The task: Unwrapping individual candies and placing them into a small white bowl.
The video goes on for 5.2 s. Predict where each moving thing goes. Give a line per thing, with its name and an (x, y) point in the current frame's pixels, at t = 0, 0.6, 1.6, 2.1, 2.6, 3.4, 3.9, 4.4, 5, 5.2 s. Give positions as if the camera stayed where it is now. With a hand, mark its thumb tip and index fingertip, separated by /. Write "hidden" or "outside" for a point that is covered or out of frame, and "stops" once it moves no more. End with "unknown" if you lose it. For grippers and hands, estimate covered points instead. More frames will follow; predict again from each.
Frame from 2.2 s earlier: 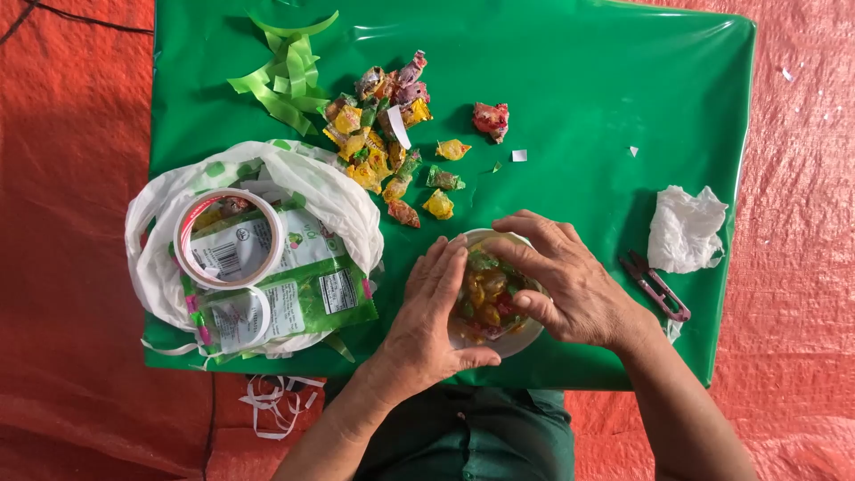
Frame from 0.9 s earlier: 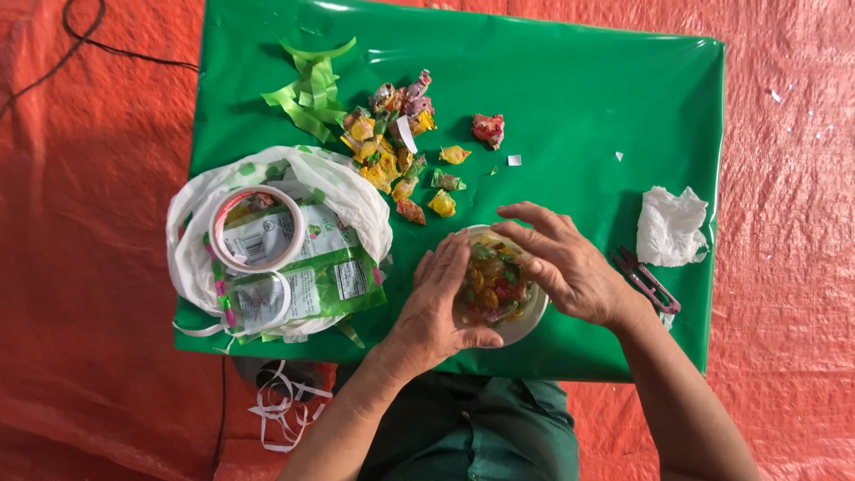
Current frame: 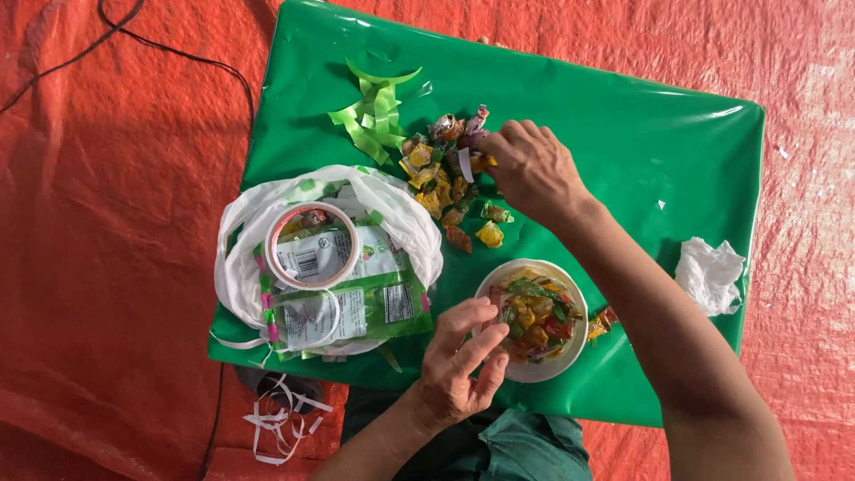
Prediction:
yellow wrapped candy: (488, 160) (552, 333) (562, 420) (476, 336) (507, 293) (518, 300) stops
left hand: (501, 358)/(504, 330) (540, 345)/(534, 311) outside/(455, 449) (484, 351)/(489, 300) (509, 305)/(509, 287) (520, 315)/(524, 295) (517, 322)/(521, 296) (521, 330)/(516, 290) (538, 353)/(512, 297) (535, 356)/(510, 296)
right hand: (487, 164)/(484, 143) (568, 336)/(531, 328) (558, 424)/(563, 414) (552, 404)/(547, 383) (617, 364)/(630, 339) (594, 342)/(587, 295) (585, 347)/(584, 298) (599, 343)/(595, 289) (591, 340)/(581, 290) (598, 337)/(588, 287)

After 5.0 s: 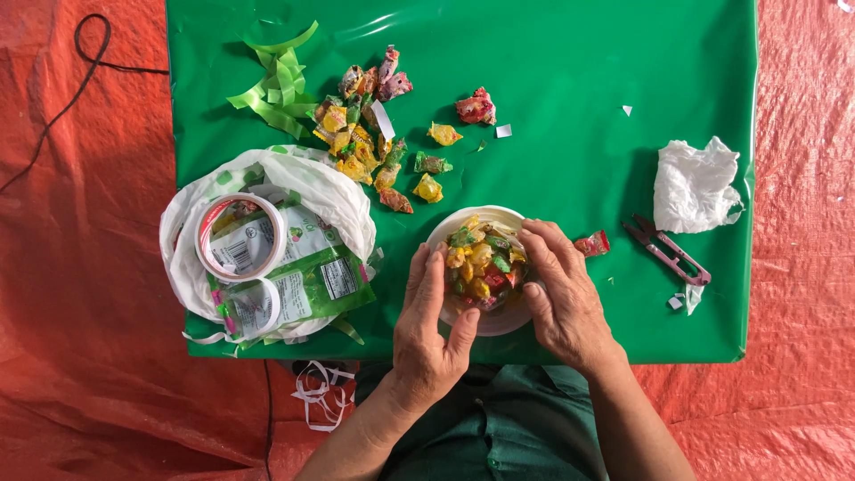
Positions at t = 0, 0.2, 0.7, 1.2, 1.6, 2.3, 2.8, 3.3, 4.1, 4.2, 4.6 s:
left hand: (473, 311)/(435, 257) (469, 315)/(432, 256) (473, 305)/(424, 235) (426, 309)/(405, 255) (429, 299)/(397, 242) (462, 300)/(447, 238) (511, 347)/(450, 230) (507, 322)/(452, 234) (503, 338)/(437, 235) (502, 338)/(438, 236) (498, 339)/(431, 234)
right hand: (528, 288)/(522, 234) (535, 284)/(530, 229) (545, 284)/(534, 224) (479, 202)/(450, 197) (471, 212)/(441, 226) (525, 251)/(500, 205) (497, 336)/(514, 228) (499, 315)/(512, 228) (439, 170)/(431, 159) (438, 179)/(432, 165) (446, 166)/(434, 165)

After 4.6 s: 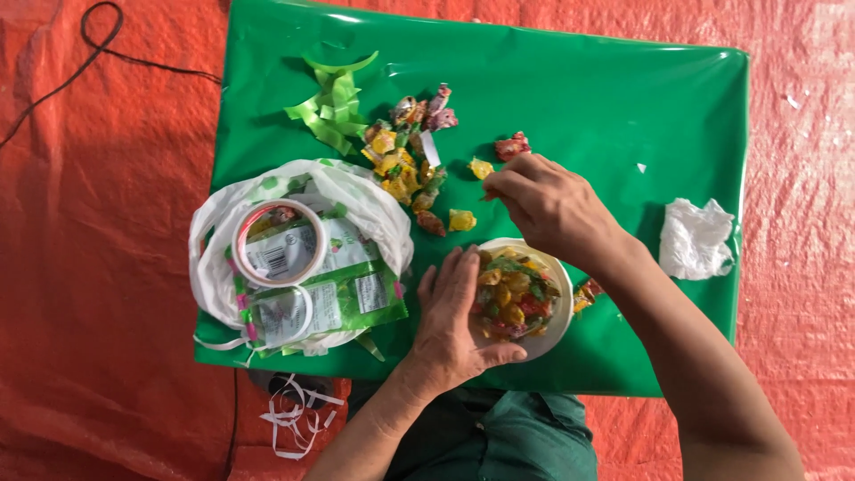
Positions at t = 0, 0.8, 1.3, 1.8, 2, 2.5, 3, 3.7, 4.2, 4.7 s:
green wrapped candy: (489, 195) (549, 249) hidden hidden hidden (522, 261) (521, 264) (518, 253) stops
left hand: (529, 360)/(475, 254) (522, 334)/(490, 258) (522, 331)/(495, 259) (524, 331)/(494, 261) (523, 330)/(494, 262) (523, 331)/(488, 259) (527, 336)/(487, 259) (525, 339)/(481, 252) (503, 327)/(467, 250) (449, 298)/(441, 250)
right hand: (495, 193)/(484, 191) (568, 250)/(562, 242) (537, 260)/(522, 248) (535, 265)/(525, 253) (532, 269)/(522, 256) (552, 259)/(525, 239) (546, 268)/(523, 246) (574, 266)/(545, 244) (582, 258)/(553, 241) (654, 316)/(644, 291)

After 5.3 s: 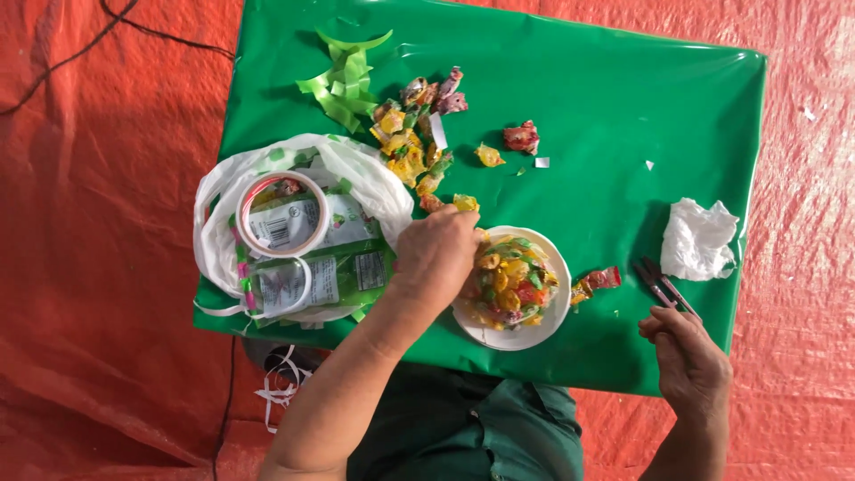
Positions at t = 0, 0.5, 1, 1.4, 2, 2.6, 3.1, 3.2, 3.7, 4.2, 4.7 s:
green wrapped candy: (521, 243) (521, 243) (526, 237) (534, 234) (547, 228) hidden hidden hidden (531, 247) stops
left hand: (479, 233)/(473, 222) (480, 233)/(490, 213) (525, 306)/(505, 212) (530, 305)/(517, 230) (531, 296)/(517, 237) (529, 303)/(516, 233) (533, 300)/(521, 233) (530, 304)/(516, 226) (525, 326)/(482, 226) (526, 319)/(493, 238) (523, 311)/(495, 238)
right hand: (662, 333)/(652, 313) (628, 288)/(616, 274) (542, 241)/(528, 225) (539, 249)/(529, 235) (564, 216)/(551, 211) (534, 252)/(529, 238) (540, 258)/(530, 239) (545, 255)/(531, 230) (560, 257)/(523, 226) (559, 264)/(513, 231) (553, 263)/(511, 230)

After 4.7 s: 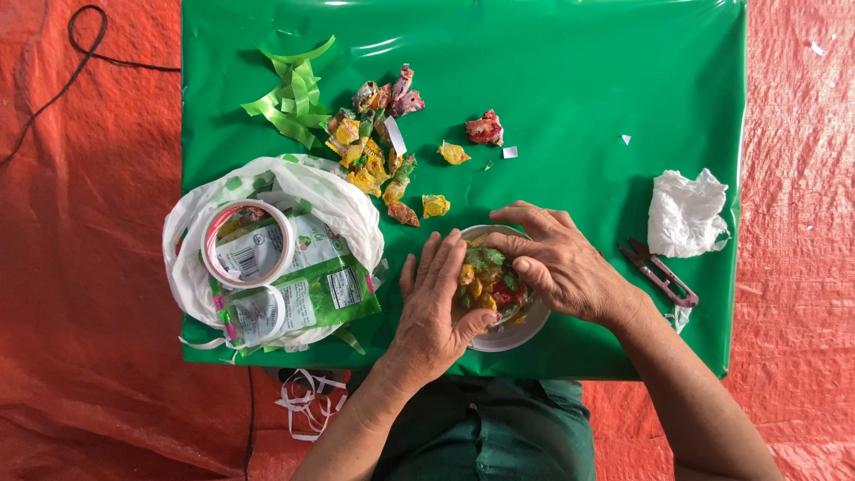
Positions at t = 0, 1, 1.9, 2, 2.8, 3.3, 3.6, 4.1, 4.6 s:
yellow wrapped candy: (347, 131) (347, 131) (347, 131) (347, 131) (347, 131) (339, 108) (517, 328) (570, 245) (536, 247)
left hand: (498, 314)/(462, 243) (424, 332)/(427, 296) (389, 361)/(401, 338) (384, 367)/(397, 341) (328, 160)/(339, 147) (341, 118)/(329, 112) (500, 315)/(526, 251) (474, 222)/(490, 186) (495, 291)/(494, 228)
right hand: (516, 266)/(475, 234) (606, 252)/(594, 235) (407, 173)/(405, 154) (392, 157)/(376, 144) (352, 114)/(346, 110) (569, 177)/(549, 165) (553, 330)/(535, 290) (579, 237)/(573, 235) (529, 244)/(531, 238)

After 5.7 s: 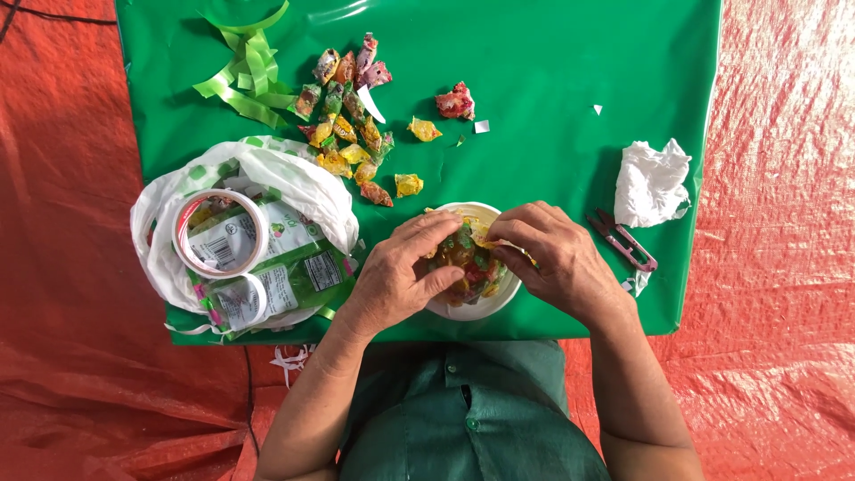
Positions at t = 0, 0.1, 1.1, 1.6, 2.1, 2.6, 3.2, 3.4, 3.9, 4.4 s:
left hand: (467, 269)/(462, 217) (470, 279)/(464, 217) (476, 299)/(468, 222) (481, 315)/(429, 220) (480, 305)/(432, 235) (478, 311)/(428, 237) (430, 281)/(420, 209) (448, 283)/(439, 219) (476, 328)/(445, 224) (480, 317)/(445, 221)
right hand: (491, 243)/(487, 238) (493, 243)/(487, 237) (494, 267)/(477, 224) (511, 258)/(493, 206) (498, 287)/(473, 220) (509, 283)/(473, 222) (514, 274)/(481, 213) (499, 278)/(470, 218) (497, 277)/(466, 219) (513, 284)/(485, 209)

